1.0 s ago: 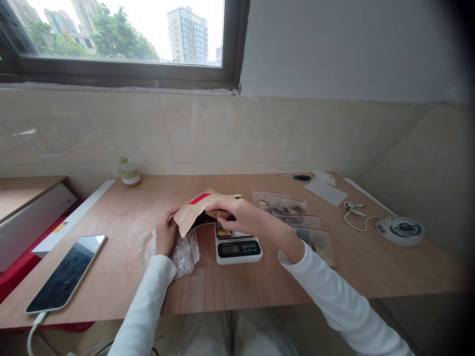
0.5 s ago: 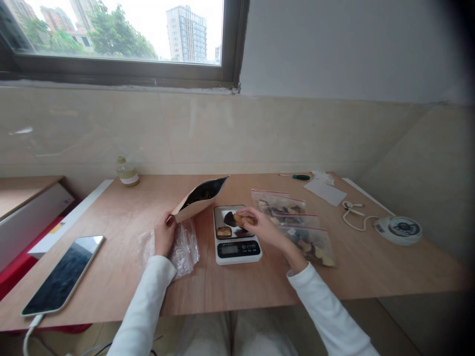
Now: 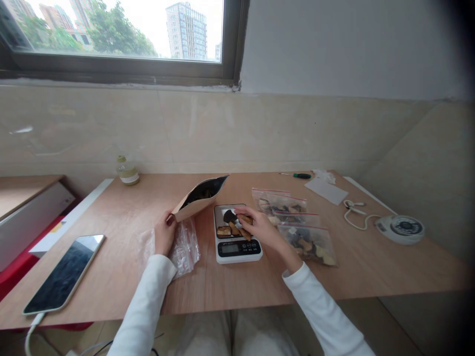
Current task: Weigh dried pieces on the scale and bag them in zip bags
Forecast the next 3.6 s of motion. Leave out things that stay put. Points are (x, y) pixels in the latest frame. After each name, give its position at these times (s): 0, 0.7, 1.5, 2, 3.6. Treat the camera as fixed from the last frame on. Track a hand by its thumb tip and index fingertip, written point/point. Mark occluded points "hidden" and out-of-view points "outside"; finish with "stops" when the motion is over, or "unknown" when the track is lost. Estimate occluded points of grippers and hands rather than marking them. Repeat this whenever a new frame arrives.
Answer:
small dark dried slice: hidden (218, 245) (218, 245) (200, 247) (203, 212)
right hand: (241, 220)/(234, 210) (241, 243)/(233, 238) (234, 231)/(221, 227) (205, 244)/(200, 244) (207, 215)/(201, 216)

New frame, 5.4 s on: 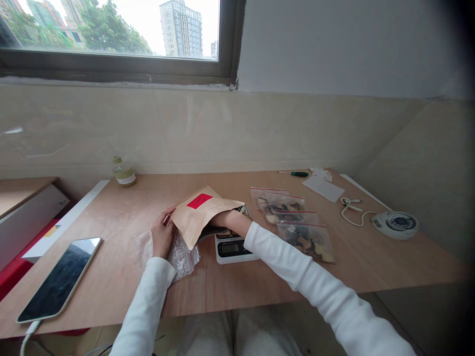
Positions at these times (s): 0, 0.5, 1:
brown kraft paper pouch with red label: (202, 213) (194, 204) (184, 184)
handful of tan dried slices: hidden (216, 199) (238, 217)
right hand: (197, 218)/(185, 211) (224, 201)/(215, 193) (242, 215)/(236, 211)

